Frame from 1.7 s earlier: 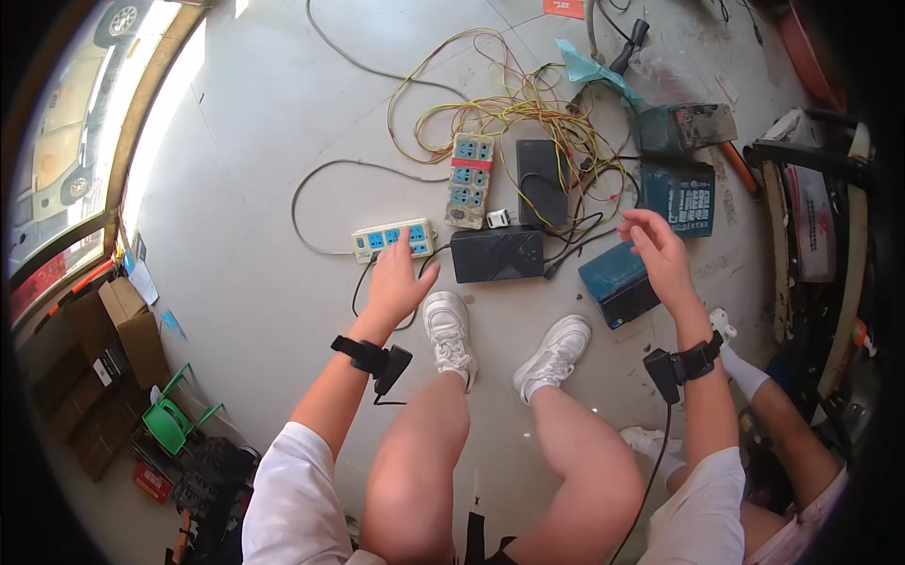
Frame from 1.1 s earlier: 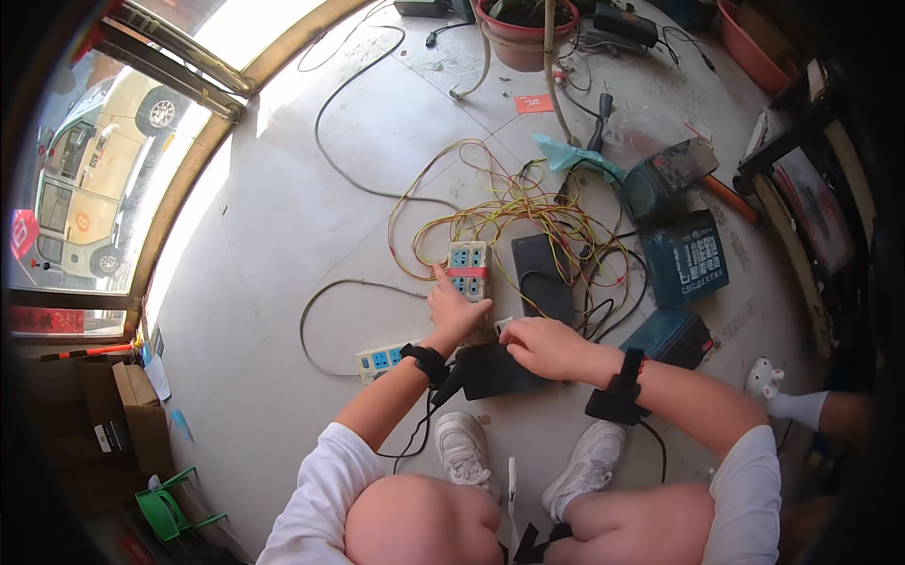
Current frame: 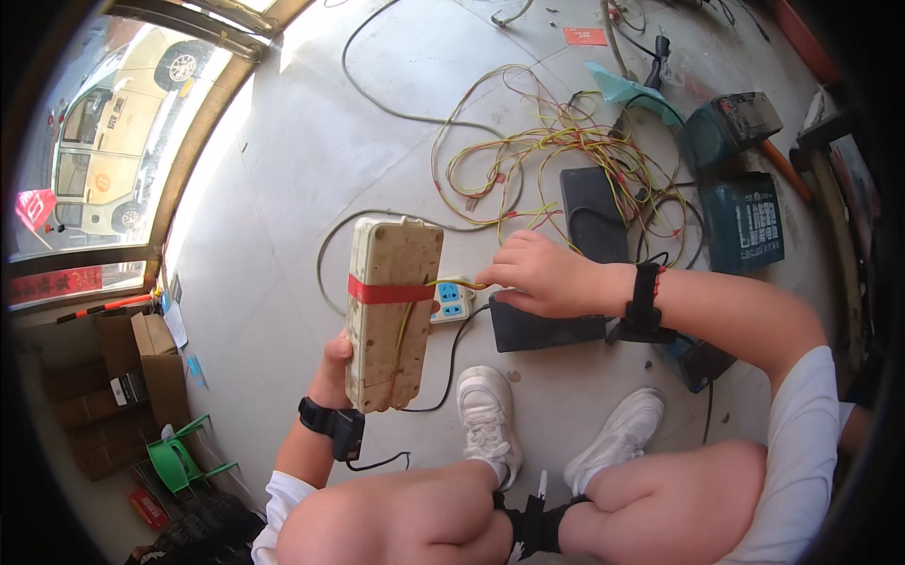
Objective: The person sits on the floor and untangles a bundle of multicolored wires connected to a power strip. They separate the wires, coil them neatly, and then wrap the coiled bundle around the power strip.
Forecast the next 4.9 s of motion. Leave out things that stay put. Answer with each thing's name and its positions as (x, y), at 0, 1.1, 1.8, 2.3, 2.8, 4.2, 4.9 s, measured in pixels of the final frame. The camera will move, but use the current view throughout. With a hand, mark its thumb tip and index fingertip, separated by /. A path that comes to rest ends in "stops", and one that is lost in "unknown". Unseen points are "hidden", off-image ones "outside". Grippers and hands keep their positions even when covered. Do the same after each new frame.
beige power strip with red tape: (392, 311) (469, 372) (444, 264) (265, 254) (191, 324) (514, 401) (413, 247)
red and yellow wire with plug: (544, 155) (564, 164) (565, 172) (547, 162) (606, 157) (569, 174) (567, 177)
left hand: (349, 345)/(410, 291) (421, 430)/(460, 322) (439, 315)/(430, 231) (275, 258)/(234, 243) (179, 309)/(188, 318) (448, 428)/(527, 371) (420, 289)/(384, 210)
right hand: (502, 298)/(488, 286) (504, 336)/(505, 317) (507, 277)/(499, 254) (601, 117)/(592, 121) (854, 152)/(850, 149) (522, 298)/(536, 281) (512, 399)/(512, 399)

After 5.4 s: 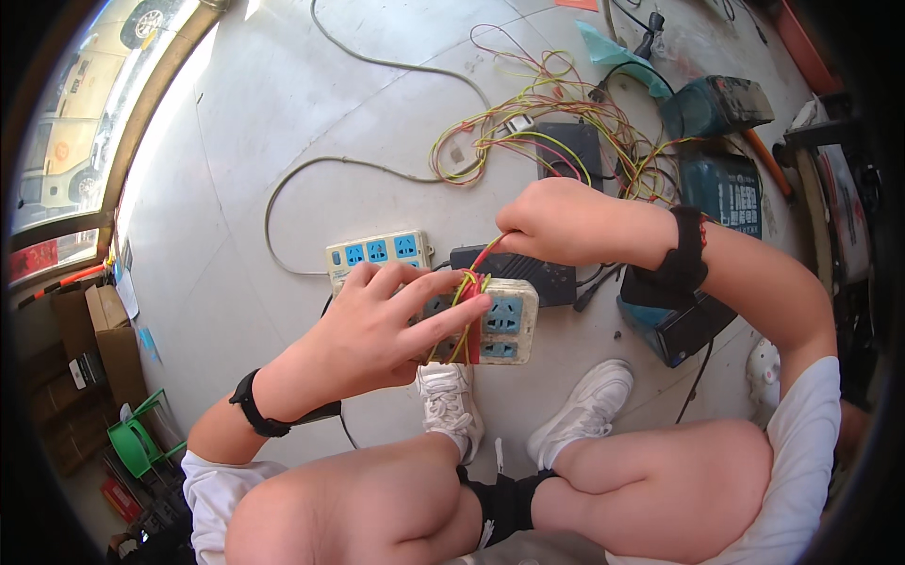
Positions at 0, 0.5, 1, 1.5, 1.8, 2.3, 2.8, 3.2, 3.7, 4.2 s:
beige power strip with red tape: (470, 321) (406, 302) (307, 226) (222, 212) (245, 249) (265, 277) (260, 287) stops
red and yellow wire with plug: (544, 127) (524, 123) (540, 141) (560, 118) (563, 117) (553, 107) (526, 111) (531, 147) (531, 137) (524, 188)
left hand: (405, 357)/(487, 302) (350, 333)/(387, 237) (275, 269)/(277, 189) (237, 249)/(182, 210) (237, 279)/(228, 226) (264, 306)/(240, 262) (451, 265)/(443, 153) (112, 258)/(125, 294) (236, 208)/(240, 190) (375, 342)/(379, 350)
right hand: (507, 245)/(533, 239) (555, 72)/(563, 104) (645, 165)/(646, 196) (699, 99)/(700, 116) (698, 87)/(698, 105) (667, 46)/(659, 59) (499, 215)/(468, 180) (562, 228)/(567, 215) (539, 201)/(561, 189) (543, 232)/(553, 220)

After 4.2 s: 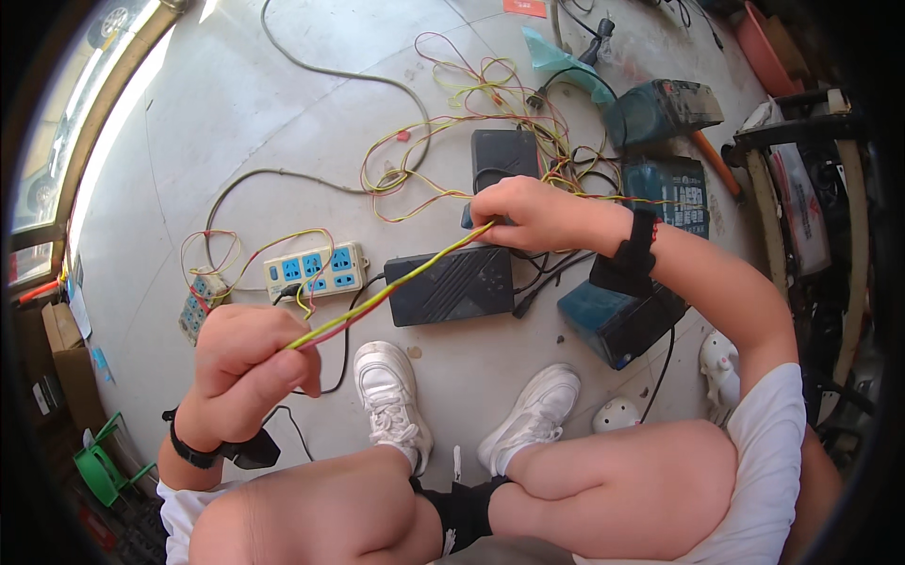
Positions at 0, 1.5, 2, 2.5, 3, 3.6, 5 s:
red and yellow wire with plug: (452, 198) (496, 117) (497, 108) (499, 113) (448, 145) (427, 159) (416, 225)
left hand: (299, 363)/(307, 370) (221, 342)/(202, 316) (231, 339)/(203, 314) (205, 331)/(207, 316) (244, 275)/(257, 282) (199, 283)/(210, 272) (132, 290)/(167, 338)
right hand: (477, 241)/(488, 228) (604, 83)/(602, 106) (604, 85)/(600, 108) (602, 90)/(599, 112) (487, 232)/(510, 225) (542, 120)/(560, 137) (461, 249)/(473, 227)

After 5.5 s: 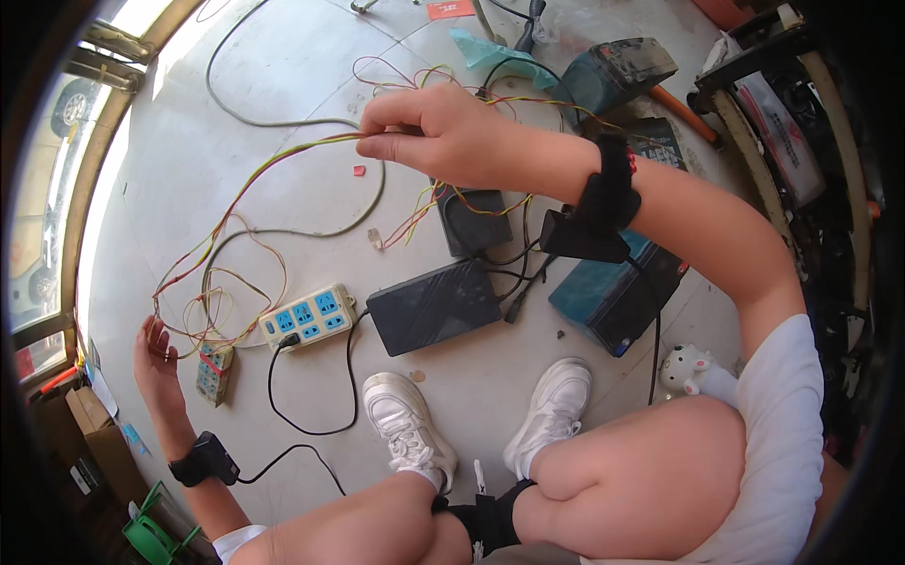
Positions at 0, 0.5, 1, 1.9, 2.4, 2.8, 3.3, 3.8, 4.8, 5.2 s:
red and yellow wire with plug: (304, 148) (345, 324) (275, 189) (351, 256) (248, 185) (302, 202) (335, 247) (322, 266) (352, 257) (361, 224)
left hand: (139, 330)/(148, 315) (271, 382)/(283, 400) (82, 386)/(98, 410) (244, 350)/(268, 364) (58, 396)/(71, 421) (170, 314)/(176, 315) (244, 262)/(265, 292) (241, 315)/(267, 321) (344, 351)/(351, 321) (210, 334)/(209, 318)
right hand: (365, 157)/(375, 155) (403, 317)/(414, 304) (442, 135)/(459, 125) (446, 202)/(439, 192) (431, 118)/(436, 111) (409, 129)/(433, 128) (328, 258)/(370, 222) (377, 269)/(366, 231) (368, 192)/(383, 207) (511, 52)/(514, 77)

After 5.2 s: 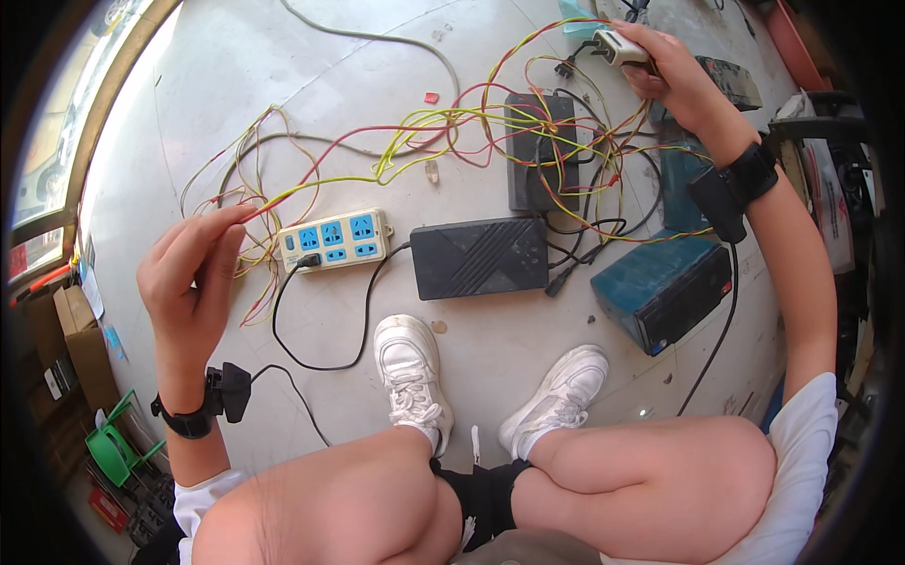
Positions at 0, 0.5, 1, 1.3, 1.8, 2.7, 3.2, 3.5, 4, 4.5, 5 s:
red and yellow wire with plug: (452, 141) (386, 71) (380, 209) (460, 229) (502, 212) (452, 113) (388, 253) (422, 271) (596, 176) (580, 116) (444, 183)
left hand: (232, 230)/(235, 211) (88, 280)/(95, 270) (104, 321)/(111, 316) (134, 367)/(137, 370) (354, 232)/(358, 199) (246, 170)/(249, 186) (132, 420)/(135, 428) (140, 395)/(138, 396) (518, 229)/(524, 194) (309, 134)/(309, 130) (121, 309)/(120, 306)
right hand: (631, 32)/(627, 56) (773, 76)/(764, 81) (806, 174)/(804, 172) (808, 144)/(799, 144) (772, 66)/(760, 80) (771, 66)/(764, 79) (783, 87)/(776, 96) (779, 73)/(772, 83) unknown

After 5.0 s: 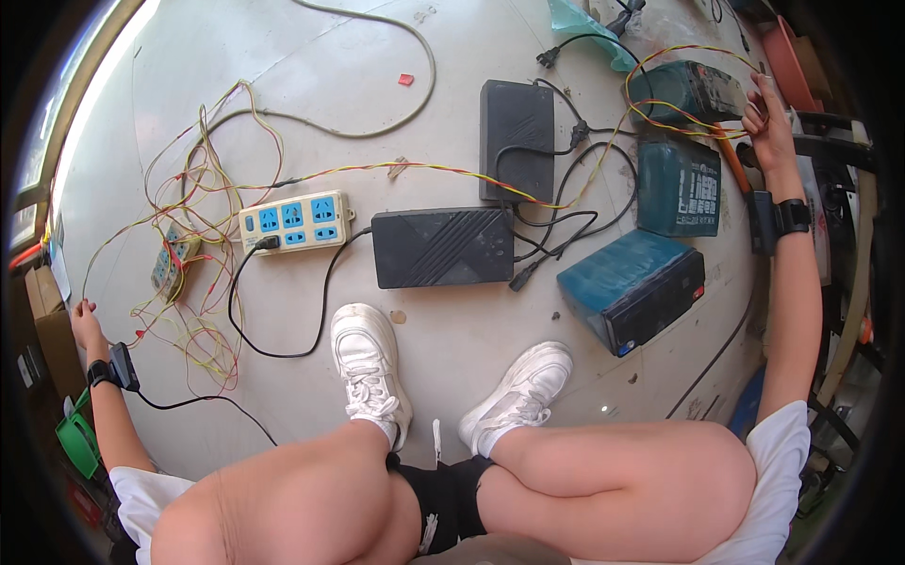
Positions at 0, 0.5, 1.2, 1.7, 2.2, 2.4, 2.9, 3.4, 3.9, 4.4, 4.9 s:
red and yellow wire with plug: (410, 165) (440, 152) (609, 109) (443, 118) (429, 109) (373, 106) (467, 110) (537, 54) (560, 106) (505, 167) (585, 39)
left hand: (84, 291)/(83, 287) (114, 213)/(107, 190) (543, 130)/(534, 126) (164, 180)/(165, 163) (118, 183)/(143, 144) (46, 176)/(75, 118) (380, 157)/(375, 154) (404, 112)/(366, 105) (368, 212)/(373, 194) (351, 92)/(341, 92) (298, 152)/(307, 121)
right hand: (761, 81)/(750, 77) (798, 81)/(768, 66) (825, 91)/(767, 68) (782, 146)/(772, 160) (712, 141)/(724, 136) (585, 186)/(564, 146) unknown

